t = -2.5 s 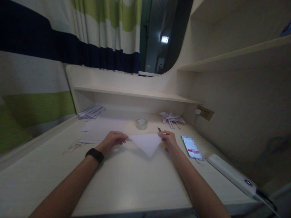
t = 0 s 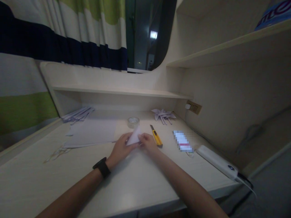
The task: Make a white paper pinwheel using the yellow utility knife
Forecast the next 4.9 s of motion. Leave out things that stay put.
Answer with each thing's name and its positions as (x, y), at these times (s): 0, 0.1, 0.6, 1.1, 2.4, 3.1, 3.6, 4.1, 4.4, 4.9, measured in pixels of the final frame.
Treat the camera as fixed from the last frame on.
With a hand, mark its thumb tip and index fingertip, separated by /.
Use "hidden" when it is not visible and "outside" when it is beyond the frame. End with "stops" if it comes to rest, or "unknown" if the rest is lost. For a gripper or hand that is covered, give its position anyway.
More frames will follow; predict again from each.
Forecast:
folded white paper square: (134, 137) (135, 134) (134, 131) (137, 135) (132, 136) (136, 128) (139, 130) (133, 137) (135, 137) (137, 141)
left hand: (138, 144)/(135, 134) (136, 142)/(133, 132) (136, 142)/(131, 130) (135, 141)/(132, 131) (121, 133)/(122, 130) (122, 136)/(126, 137) (128, 142)/(128, 144) (130, 137)/(129, 140) (133, 139)/(132, 140) (131, 135)/(130, 132)
right hand: (138, 135)/(141, 141) (138, 135)/(140, 141) (139, 135)/(140, 140) (140, 134)/(146, 139) (146, 136)/(143, 131) (149, 132)/(147, 133) (151, 128)/(153, 130) (146, 131)/(149, 127) (136, 136)/(138, 132) (136, 137)/(141, 131)

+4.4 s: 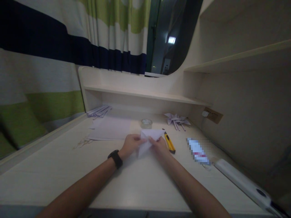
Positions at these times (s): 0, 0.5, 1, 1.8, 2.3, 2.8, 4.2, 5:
folded white paper square: (148, 139) (150, 142) (152, 142) (153, 142) (155, 146) (147, 148) (141, 140) (141, 140)
left hand: (147, 140)/(145, 141) (145, 136)/(144, 133) (146, 136)/(145, 133) (145, 135)/(146, 135) (148, 137)/(148, 136) (146, 135)/(147, 132) (139, 130)/(143, 125) (139, 130)/(143, 125)
right hand: (150, 138)/(151, 134) (150, 139)/(155, 133) (151, 138)/(157, 132) (153, 136)/(157, 132) (155, 136)/(155, 133) (146, 140)/(147, 136) (142, 121)/(143, 121) (143, 121)/(143, 121)

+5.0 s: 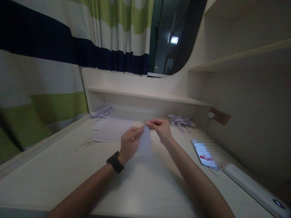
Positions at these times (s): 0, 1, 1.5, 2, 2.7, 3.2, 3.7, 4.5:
folded white paper square: (145, 143) (145, 144) (145, 145) (144, 145) (147, 153) (142, 156) (138, 150) (138, 145)
left hand: (143, 132)/(146, 127) (143, 132)/(146, 127) (144, 132)/(147, 127) (141, 130)/(145, 126) (146, 132)/(147, 132) (143, 132)/(142, 136) (138, 128)/(137, 132) (138, 128)/(137, 134)
right hand: (146, 123)/(147, 123) (146, 123)/(147, 125) (147, 122)/(147, 124) (143, 128)/(145, 132) (146, 136)/(148, 139) (141, 140)/(143, 144) (140, 142)/(144, 148) (144, 141)/(145, 145)

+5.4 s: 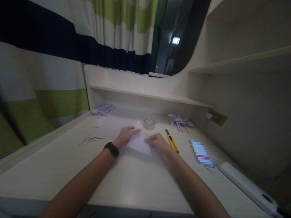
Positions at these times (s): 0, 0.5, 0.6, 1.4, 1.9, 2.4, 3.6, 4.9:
folded white paper square: (138, 140) (137, 138) (137, 138) (135, 136) (134, 135) (134, 134) (145, 155) (135, 157)
left hand: (142, 131)/(141, 132) (141, 132)/(138, 134) (141, 132)/(138, 134) (137, 129)/(135, 131) (136, 128)/(134, 130) (136, 127)/(134, 130) (143, 136)/(143, 135) (133, 147)/(133, 149)
right hand: (144, 140)/(148, 145) (143, 143)/(148, 148) (143, 144)/(146, 148) (143, 148)/(146, 151) (144, 152)/(146, 152) (144, 151)/(147, 152) (150, 148)/(148, 148) (161, 156)/(159, 156)

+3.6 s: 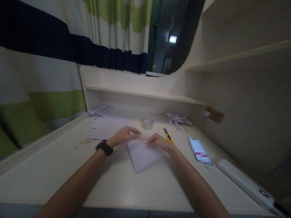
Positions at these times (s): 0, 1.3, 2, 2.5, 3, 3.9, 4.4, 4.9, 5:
folded white paper square: (143, 154) (133, 157) (137, 161) (144, 161) (151, 156) (140, 150) (145, 137) (152, 133) (154, 133)
left hand: (141, 136)/(141, 135) (131, 148)/(131, 149) (136, 151)/(137, 153) (136, 151)/(136, 154) (129, 143)/(128, 146) (138, 144)/(132, 149) (142, 134)/(141, 138) (144, 139)/(141, 146) (144, 141)/(140, 147)
right hand: (148, 147)/(146, 147) (159, 155)/(157, 155) (147, 151)/(147, 152) (147, 153)/(149, 154) (154, 150)/(156, 151) (156, 140)/(157, 143) (147, 134)/(148, 135) (156, 129)/(157, 133) (158, 128)/(160, 132)

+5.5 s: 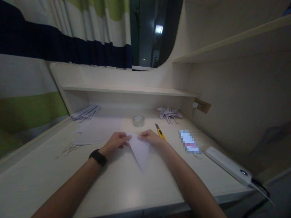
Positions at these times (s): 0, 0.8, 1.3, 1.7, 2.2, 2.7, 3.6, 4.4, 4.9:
yellow utility knife: (161, 133) (161, 133) (159, 134) (155, 132) (159, 138) (154, 150) (150, 160) (154, 164) (149, 162)
left hand: (133, 136)/(130, 139) (132, 144)/(134, 139) (133, 144)/(132, 143) (132, 143)/(131, 142) (132, 145)/(132, 144) (132, 144)/(130, 144) (142, 152)/(145, 146) (144, 157)/(144, 145) (143, 157)/(143, 143)
right hand: (139, 138)/(140, 139) (139, 141)/(138, 136) (156, 134)/(163, 133) (162, 136)/(161, 133) (165, 140)/(162, 136) (162, 149)/(157, 146) (160, 160)/(157, 158) (161, 166)/(160, 164) (153, 161)/(154, 160)

